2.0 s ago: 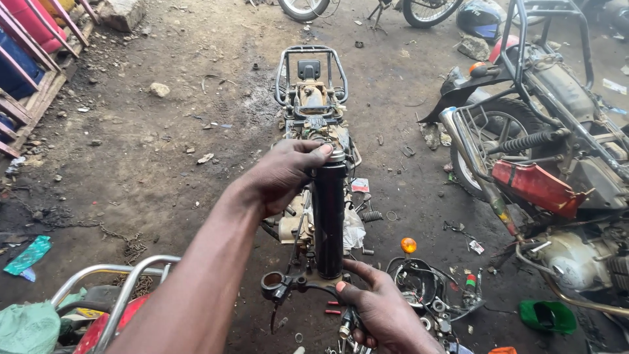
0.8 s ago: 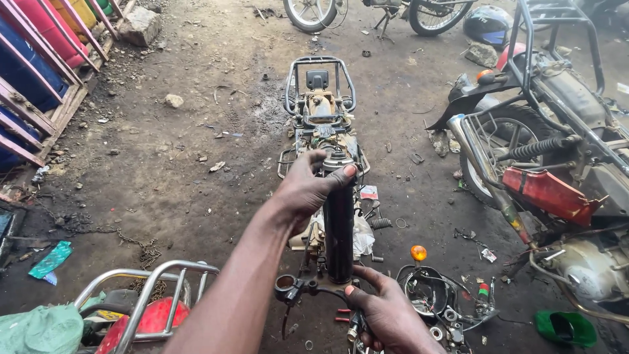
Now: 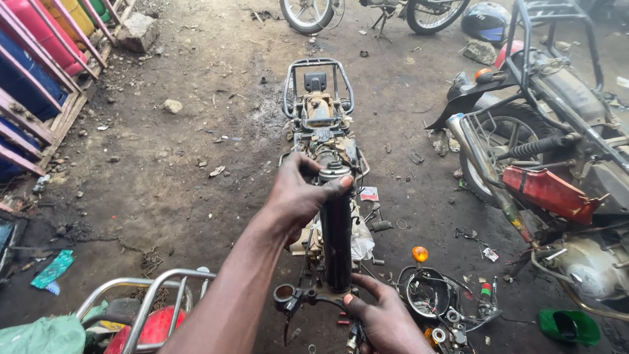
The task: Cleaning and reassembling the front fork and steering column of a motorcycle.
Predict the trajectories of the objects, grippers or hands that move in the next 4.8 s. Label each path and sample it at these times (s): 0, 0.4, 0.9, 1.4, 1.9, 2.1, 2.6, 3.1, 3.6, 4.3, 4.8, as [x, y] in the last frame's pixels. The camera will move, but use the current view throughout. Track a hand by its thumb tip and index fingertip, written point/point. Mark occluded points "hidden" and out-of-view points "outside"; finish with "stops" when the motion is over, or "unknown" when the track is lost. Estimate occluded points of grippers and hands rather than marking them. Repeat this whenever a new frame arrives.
left hand: [349, 182]/[320, 168] [350, 182]/[324, 171] [349, 183]/[323, 173] [350, 182]/[323, 169] [353, 183]/[334, 174] [352, 184]/[325, 176] [352, 183]/[323, 169] [352, 180]/[319, 160] [353, 185]/[324, 149] [353, 185]/[316, 149] [352, 183]/[318, 151]

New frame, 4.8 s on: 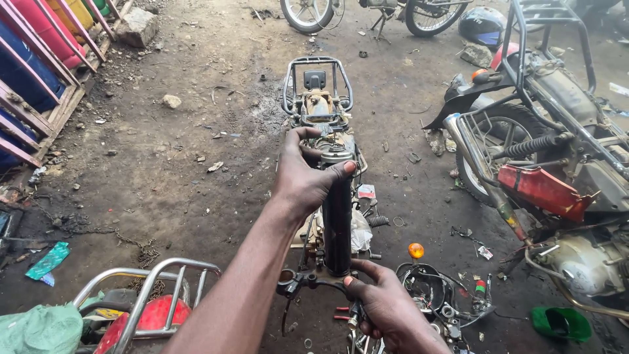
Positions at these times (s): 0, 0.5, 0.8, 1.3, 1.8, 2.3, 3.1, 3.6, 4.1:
left hand: [354, 167]/[321, 137] [354, 166]/[327, 139] [356, 167]/[331, 135] [357, 169]/[334, 136] [356, 167]/[336, 137] [356, 167]/[333, 135] [356, 168]/[331, 140] stops

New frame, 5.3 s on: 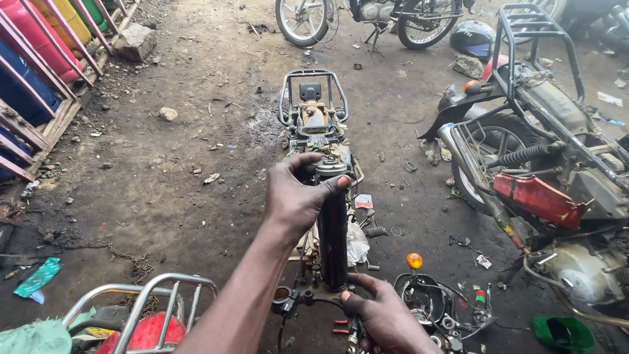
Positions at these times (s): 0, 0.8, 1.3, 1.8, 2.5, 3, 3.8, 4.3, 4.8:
left hand: [350, 180]/[326, 154] [349, 181]/[327, 158] [351, 181]/[323, 149] [348, 181]/[333, 153] [350, 183]/[323, 165] [348, 183]/[320, 166] [348, 185]/[319, 166] [346, 184]/[317, 150] [338, 165]/[324, 157]

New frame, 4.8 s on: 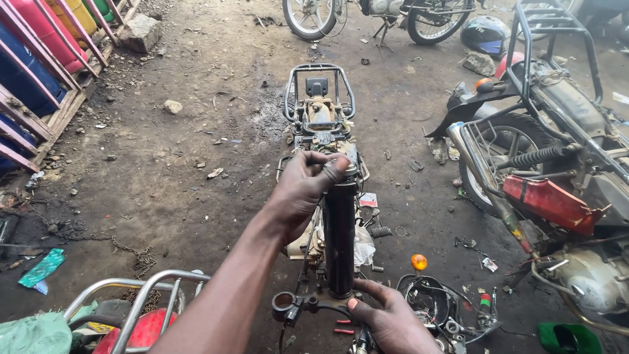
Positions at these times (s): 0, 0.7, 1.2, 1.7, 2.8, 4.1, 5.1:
left hand: [350, 169]/[334, 159] [354, 170]/[336, 164] [350, 173]/[342, 159] [353, 177]/[340, 168] [376, 165]/[337, 160] [345, 169]/[348, 157] [343, 173]/[350, 156]

